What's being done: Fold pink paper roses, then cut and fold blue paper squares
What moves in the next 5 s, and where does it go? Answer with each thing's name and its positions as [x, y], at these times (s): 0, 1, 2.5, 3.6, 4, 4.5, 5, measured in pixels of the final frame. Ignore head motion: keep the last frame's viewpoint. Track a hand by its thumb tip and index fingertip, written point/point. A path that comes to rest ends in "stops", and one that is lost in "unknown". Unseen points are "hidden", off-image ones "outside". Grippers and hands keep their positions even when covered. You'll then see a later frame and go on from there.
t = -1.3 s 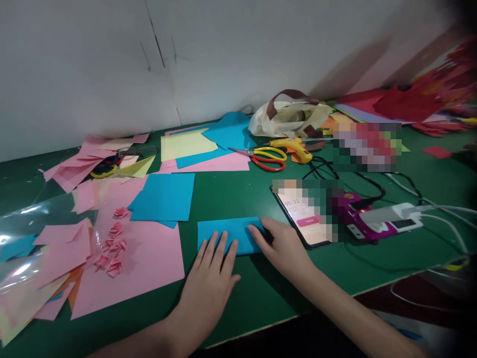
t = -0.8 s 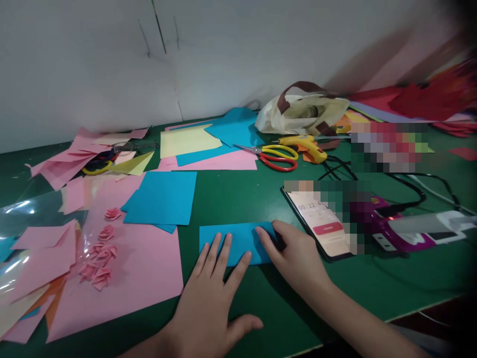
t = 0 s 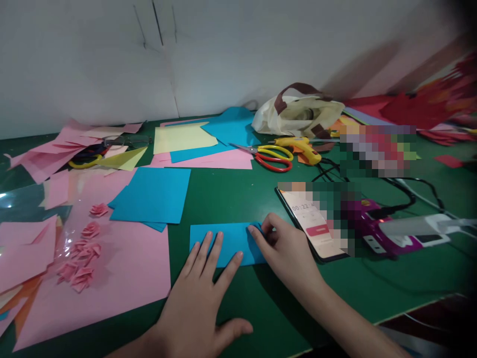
creased blue paper square: [227, 245] [229, 244] [231, 242] [217, 245] [226, 231] [224, 232] [231, 227]
right hand: [252, 227]/[267, 240] [255, 224]/[266, 222] [271, 280]/[246, 265] [205, 265]/[207, 221] [217, 237]/[213, 230] [229, 266]/[223, 269] [222, 240]/[225, 246]

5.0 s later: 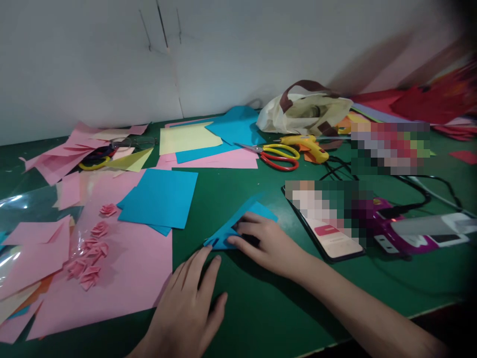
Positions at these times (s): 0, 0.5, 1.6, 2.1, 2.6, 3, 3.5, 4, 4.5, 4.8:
creased blue paper square: [238, 227] [233, 220] [230, 218] [231, 218] [230, 218] [231, 217] [240, 227] [248, 278] [245, 282] [244, 285]
left hand: [217, 289]/[220, 259] [218, 289]/[229, 257] [221, 290]/[230, 257] [229, 293]/[230, 258] [229, 296]/[231, 258] [232, 298]/[232, 258] [225, 280]/[235, 247] [214, 270]/[222, 263] [222, 269]/[227, 241] [220, 269]/[226, 243]
right hand: [229, 239]/[233, 246] [231, 232]/[240, 236] [233, 225]/[237, 229] [234, 226]/[235, 222] [230, 227]/[232, 231] [226, 238]/[231, 230] [262, 254]/[256, 244] [257, 233]/[247, 213] [257, 235]/[236, 233] [251, 257]/[238, 256]

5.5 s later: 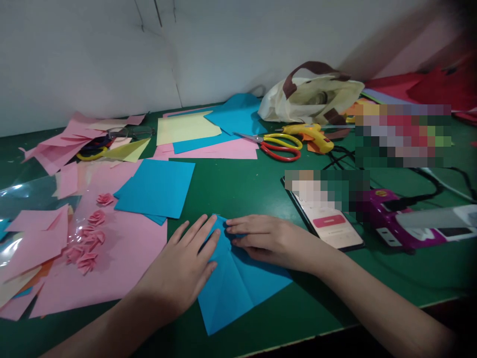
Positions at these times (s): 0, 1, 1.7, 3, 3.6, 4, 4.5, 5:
left hand: [215, 258]/[222, 233] [214, 258]/[220, 235] [225, 299]/[221, 231] [217, 261]/[213, 243] [220, 259]/[221, 241] [219, 261]/[219, 238] [221, 259]/[220, 240] [223, 259]/[219, 236]
right hand: [243, 248]/[231, 249] [246, 252]/[235, 253] [251, 254]/[233, 247] [249, 227]/[232, 216] [248, 236]/[229, 227] stops

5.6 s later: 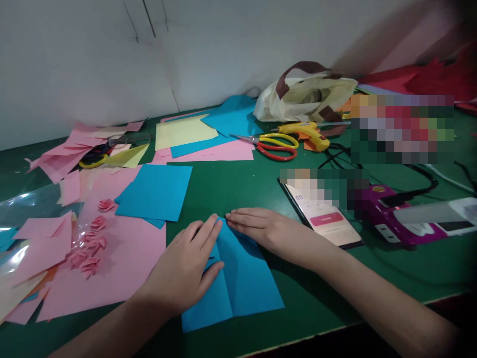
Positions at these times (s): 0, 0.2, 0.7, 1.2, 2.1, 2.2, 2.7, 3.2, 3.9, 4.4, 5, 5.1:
left hand: [219, 258]/[224, 222] [220, 259]/[221, 230] [221, 261]/[221, 231] [222, 263]/[224, 223] stops
right hand: [246, 237]/[226, 225] [246, 236]/[226, 227] [248, 233]/[226, 225] [232, 228]/[229, 226] [237, 229]/[219, 218] [237, 229]/[220, 219] [233, 235]/[222, 221] [235, 233]/[223, 221] [238, 236]/[225, 221] [240, 227]/[230, 217] [242, 228]/[236, 224] [239, 226]/[244, 228]

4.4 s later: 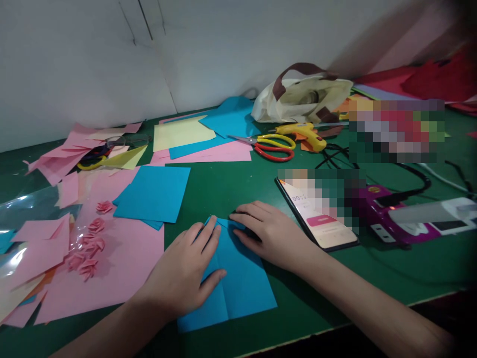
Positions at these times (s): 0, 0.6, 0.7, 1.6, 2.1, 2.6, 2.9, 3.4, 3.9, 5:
creased blue paper square: [227, 274] [228, 274] [228, 274] [228, 279] [235, 232] [232, 230] [230, 224] [215, 216] [214, 212] [213, 213]
left hand: [223, 268]/[224, 230] [221, 267]/[222, 230] [221, 265]/[221, 230] [220, 268]/[223, 231] [231, 275]/[204, 231] [209, 264]/[201, 233] [208, 259]/[199, 232] [212, 270]/[219, 255] [220, 272]/[230, 252] [218, 281]/[228, 256]
right hand: [237, 228]/[227, 218] [240, 229]/[233, 225] [236, 228]/[241, 229] [242, 259]/[236, 259] [225, 265]/[233, 247] [215, 277]/[222, 228] [228, 259]/[214, 230] [252, 238]/[241, 240] [240, 233]/[242, 240] [235, 233]/[245, 238]

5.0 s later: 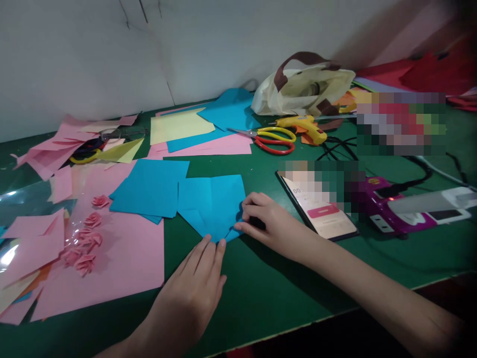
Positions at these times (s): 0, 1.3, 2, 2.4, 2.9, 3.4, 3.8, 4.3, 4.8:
left hand: [219, 274]/[230, 249] [220, 273]/[225, 244] [221, 274]/[226, 247] [221, 274]/[224, 250] [218, 278]/[220, 251] [219, 276]/[221, 252] [223, 276]/[222, 253] [222, 279]/[223, 254] [224, 279]/[226, 246]
right hand: [236, 225]/[247, 231] [239, 234]/[249, 233] [234, 227]/[248, 229] [234, 226]/[249, 231] [233, 226]/[249, 229] [235, 226]/[250, 230] [234, 243]/[223, 241] [265, 226]/[244, 232] [246, 237]/[234, 235]

